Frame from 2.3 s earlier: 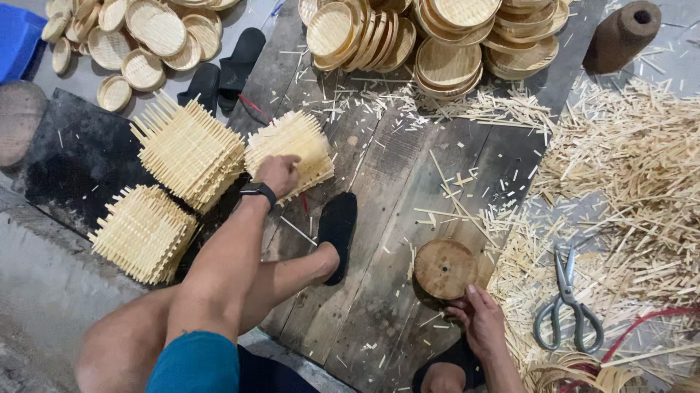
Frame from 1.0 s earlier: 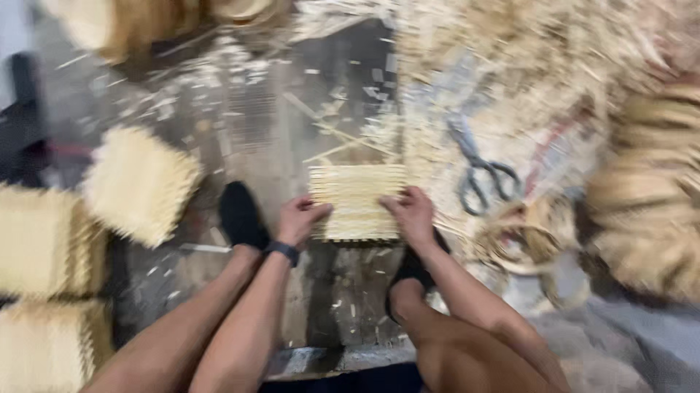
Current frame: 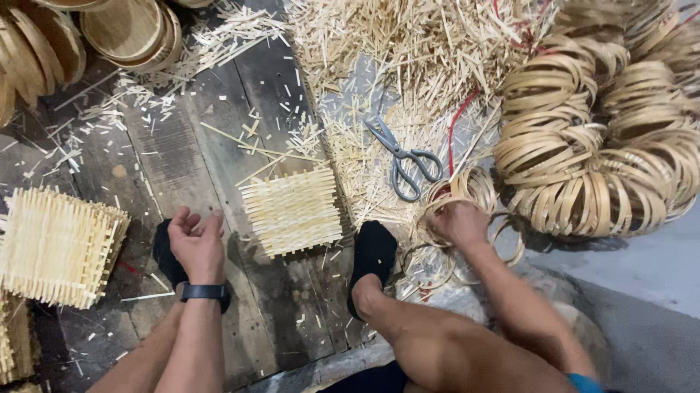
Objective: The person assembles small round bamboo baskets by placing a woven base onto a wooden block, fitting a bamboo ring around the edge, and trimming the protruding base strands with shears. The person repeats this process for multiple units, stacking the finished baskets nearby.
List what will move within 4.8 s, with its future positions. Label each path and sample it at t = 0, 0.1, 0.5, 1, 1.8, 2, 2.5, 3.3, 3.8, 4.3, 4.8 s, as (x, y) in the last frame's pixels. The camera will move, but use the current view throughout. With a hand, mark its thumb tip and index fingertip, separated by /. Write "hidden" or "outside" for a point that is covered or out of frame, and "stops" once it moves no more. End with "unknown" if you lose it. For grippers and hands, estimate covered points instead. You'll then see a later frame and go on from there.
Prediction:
woven bamboo base: (292, 212) (292, 212) (292, 212) (292, 212) (292, 212) (292, 212) (292, 212) (292, 212) (292, 212) (292, 212) (294, 189)
thin bamboo ring: (451, 216) (447, 220) (485, 193) (345, 274) (288, 217) (280, 208) (291, 210) (299, 210) (296, 210) (296, 210) (296, 190)
left hand: (218, 215)/(187, 210) (218, 215)/(188, 209) (280, 191)/(267, 174) (263, 172)/(291, 229) (247, 183)/(242, 205) (232, 184)/(238, 196) (258, 213)/(253, 207) (268, 199)/(260, 199) (288, 177)/(288, 177) (290, 179)/(286, 184) (288, 186)/(279, 174)
right hand: (428, 219)/(444, 222) (422, 225)/(432, 230) (504, 189)/(494, 173) (297, 249)/(300, 221) (315, 171)/(332, 196) (313, 179)/(311, 195) (320, 196)/(322, 187) (324, 201)/(329, 198) (301, 239)/(301, 253) (316, 193)/(321, 191) (355, 143)/(365, 145)

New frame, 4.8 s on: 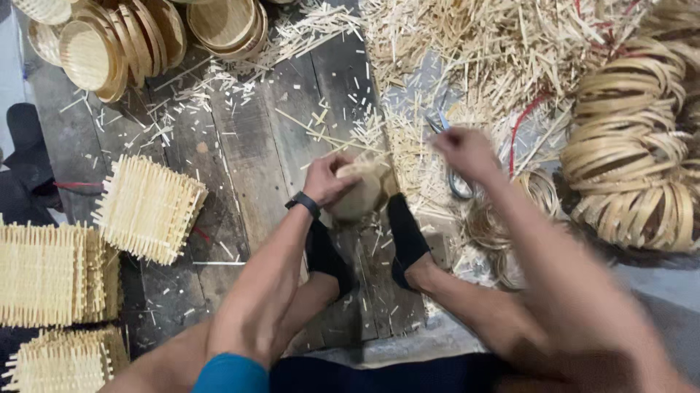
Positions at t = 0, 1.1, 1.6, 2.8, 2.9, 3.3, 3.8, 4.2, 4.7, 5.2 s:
round wooden block with handle: (363, 192) (367, 168) (378, 176) (373, 182) stops
woven bamboo base: (363, 181) (366, 162) (376, 171) (371, 180) (373, 180) (369, 180) (373, 182) stops
thin bamboo ring: (363, 183) (365, 165) (374, 174) (369, 181) (372, 182) (368, 182) (372, 184) stops
gray metal shears: (452, 158) (438, 200) (427, 175) (427, 165) (418, 168) (414, 171) (414, 168) stops
left hand: (356, 178)/(349, 166) (377, 180)/(357, 154) (388, 196)/(371, 159) (390, 201)/(380, 171) (388, 206)/(388, 174) (380, 203)/(380, 170) (372, 201)/(364, 166) (369, 200)/(378, 167) (386, 205)/(389, 171) (379, 209)/(394, 181)
right hand: (429, 143)/(438, 146) (432, 213)/(449, 203) (433, 192)/(451, 181) (432, 182)/(453, 167) (427, 186)/(445, 168) (423, 191)/(440, 174) (429, 184)/(439, 171) stops

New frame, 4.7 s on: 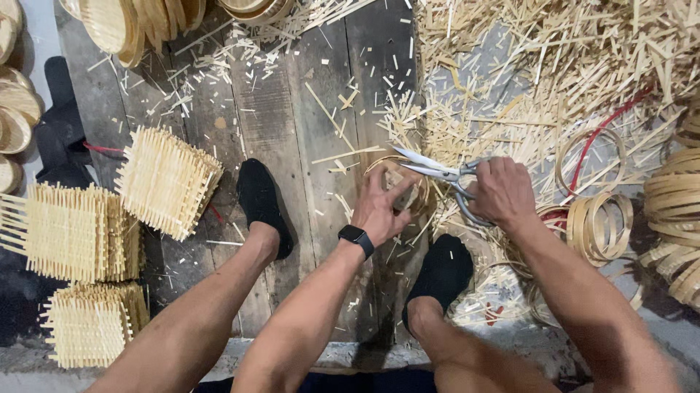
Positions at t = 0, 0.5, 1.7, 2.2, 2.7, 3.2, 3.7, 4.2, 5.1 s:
round wooden block with handle: (399, 188) (398, 187) (404, 189) (416, 202) (427, 200) (442, 194) (430, 191) (387, 184) (392, 170)
woven bamboo base: (397, 187) (395, 186) (400, 189) (414, 191) (377, 187) (366, 165) hidden hidden hidden
woven bamboo base: (166, 182) (166, 182) (166, 182) (166, 182) (166, 182) (166, 182) (166, 182) (166, 182) (157, 124)
thin bamboo ring: (397, 187) (395, 186) (400, 189) (414, 191) (377, 187) (366, 165) hidden hidden hidden
gray metal shears: (452, 175) (452, 175) (501, 156) stops
left hand: (405, 213)/(415, 176) (398, 214)/(420, 187) (377, 193)/(383, 193) (391, 207)/(392, 193) (334, 132)/(340, 143) (343, 144)/(343, 137) (353, 130)/(357, 129) (219, 162)/(163, 126) (149, 157)/(141, 160)
right hand: (468, 189)/(487, 172) (471, 184)/(487, 174) (433, 198)/(428, 206) (443, 204)/(433, 202) (449, 198)/(440, 197) (461, 195)/(447, 177) (450, 193)/(439, 172) (429, 187)/(420, 179) (415, 185)/(414, 187)

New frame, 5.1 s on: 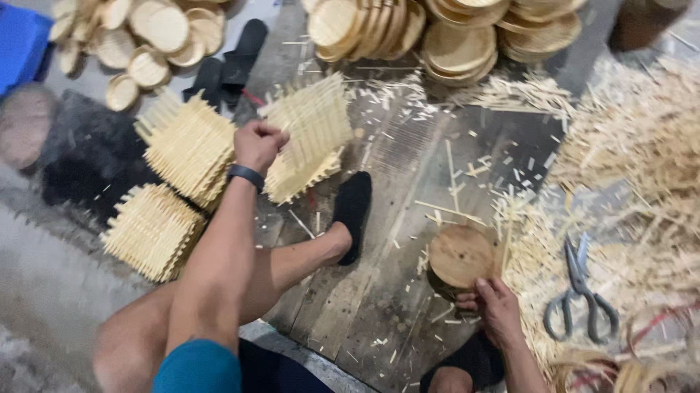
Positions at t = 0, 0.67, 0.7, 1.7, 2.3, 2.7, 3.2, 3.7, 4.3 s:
woven bamboo base: (310, 118) (450, 261) (447, 260) (477, 264) stops
thin bamboo ring: (659, 338) (659, 338) (659, 338) (589, 282) (518, 349) (504, 331) (488, 281) (480, 281) (472, 268)
left hand: (288, 137)/(279, 135) (421, 242)/(410, 217) (419, 241)/(408, 215) (505, 241)/(521, 252) (519, 234)/(510, 292) (495, 220)/(494, 269) (476, 225)/(472, 239) (479, 230)/(475, 237) (444, 248)/(448, 237)
right hand: (479, 280)/(471, 281) (479, 282)/(484, 283) (477, 282)/(482, 282) (596, 326)/(622, 298) (514, 298)/(514, 280) (495, 275)/(501, 260) (550, 264)/(522, 277) (523, 260)/(526, 287) (504, 278)/(513, 274)

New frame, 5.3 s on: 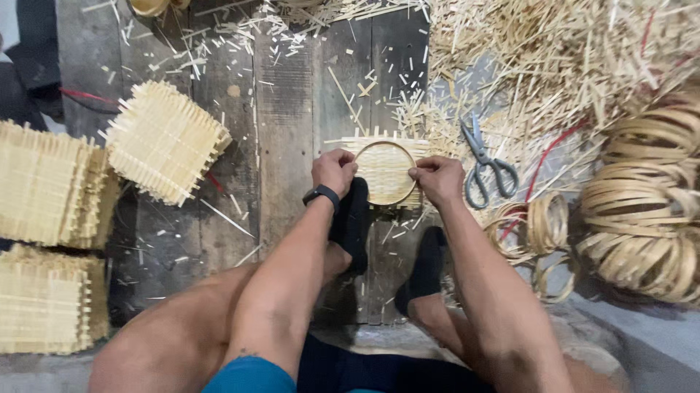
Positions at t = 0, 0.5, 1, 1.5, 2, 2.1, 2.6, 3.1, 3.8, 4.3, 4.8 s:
round wooden block with handle: hidden hidden hidden hidden (393, 174) (392, 153) (399, 177) (404, 165) (413, 176) (407, 177) (406, 174)
woven bamboo base: (383, 171) (383, 171) (383, 171) (383, 171) (401, 163) (402, 155) (413, 168) (415, 158) (421, 167) stops
thin bamboo ring: (385, 172) (384, 181) (391, 182) (384, 179) (395, 164) (395, 153) (398, 173) (403, 163) (410, 173) stops
gray metal shears: (483, 160) (483, 160) (483, 160) (483, 160) (483, 160) (483, 160) (472, 178) (478, 189) (447, 184) (454, 185) (459, 180)
left hand: (354, 165)/(352, 158) (357, 171)/(353, 164) (384, 144)/(386, 147) (380, 146)/(376, 151) (386, 162)/(388, 144) (378, 176)/(387, 163) (407, 196)/(409, 153) (406, 196)/(415, 163) (401, 195)/(417, 160) (404, 200)/(419, 170) (418, 196)/(415, 159)
right hand: (412, 172)/(416, 167) (415, 167)/(420, 163) (379, 210)/(377, 221) (409, 163)/(411, 166) (557, 150)/(572, 143) (571, 167)/(581, 158) (469, 201)/(482, 193) (452, 202)/(453, 207) (452, 201)/(469, 193) (464, 196)/(478, 192) (467, 189)/(479, 180)

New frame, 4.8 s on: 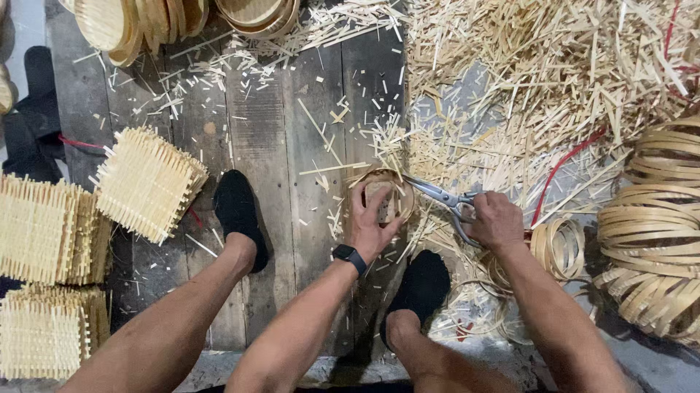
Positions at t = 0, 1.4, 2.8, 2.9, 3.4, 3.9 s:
round wooden block with handle: (383, 201) (383, 201) (385, 205) (383, 204) (391, 225) (389, 215)
woven bamboo base: (382, 199) (378, 197) (383, 202) (383, 201) (393, 214) (388, 214)
thin bamboo ring: (382, 199) (379, 197) (382, 202) (382, 202) (392, 213) (387, 215)
gray metal shears: (452, 202) (438, 195) (436, 195) (443, 193) (486, 173) (486, 173)
left hand: (398, 223)/(391, 185) (398, 221)/(390, 185) (382, 234)/(411, 213) (382, 237)/(402, 200) (387, 191)/(385, 185) (361, 214)/(367, 216)
right hand: (461, 211)/(477, 201) (443, 211)/(469, 203) (445, 210)/(463, 200) (452, 208)/(466, 201) (418, 209)/(419, 204) (420, 221)/(415, 224)

